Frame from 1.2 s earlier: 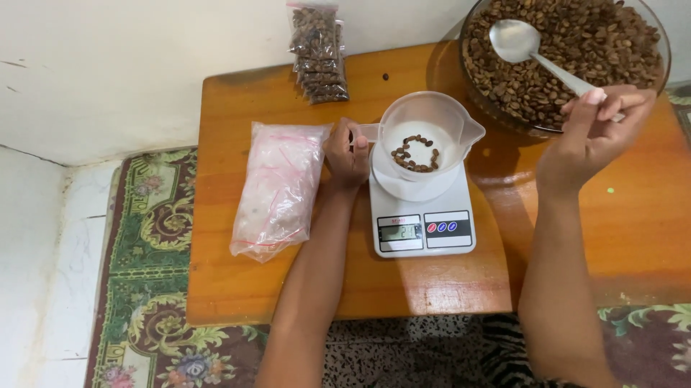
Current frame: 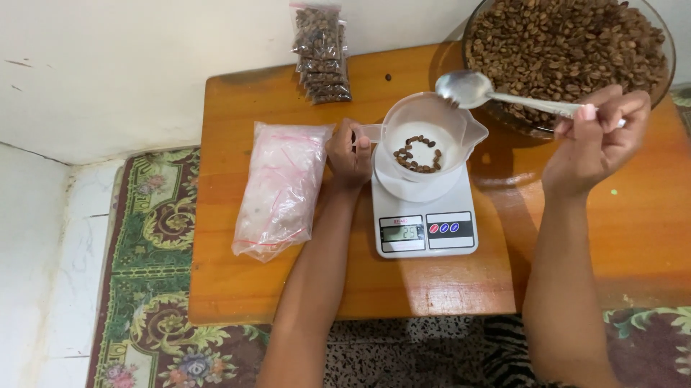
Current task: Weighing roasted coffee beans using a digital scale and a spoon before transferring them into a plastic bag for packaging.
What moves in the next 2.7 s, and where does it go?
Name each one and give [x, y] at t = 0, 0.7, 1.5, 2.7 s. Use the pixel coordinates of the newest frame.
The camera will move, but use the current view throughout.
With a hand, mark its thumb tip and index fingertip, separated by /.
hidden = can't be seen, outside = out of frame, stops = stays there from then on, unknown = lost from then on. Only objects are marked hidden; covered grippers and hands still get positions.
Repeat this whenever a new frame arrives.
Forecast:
metal spoon: [510, 99] [542, 75] stops
right hand: [589, 110]/[611, 123] [570, 85]/[573, 104] [586, 87]/[592, 106] [567, 88]/[567, 107]

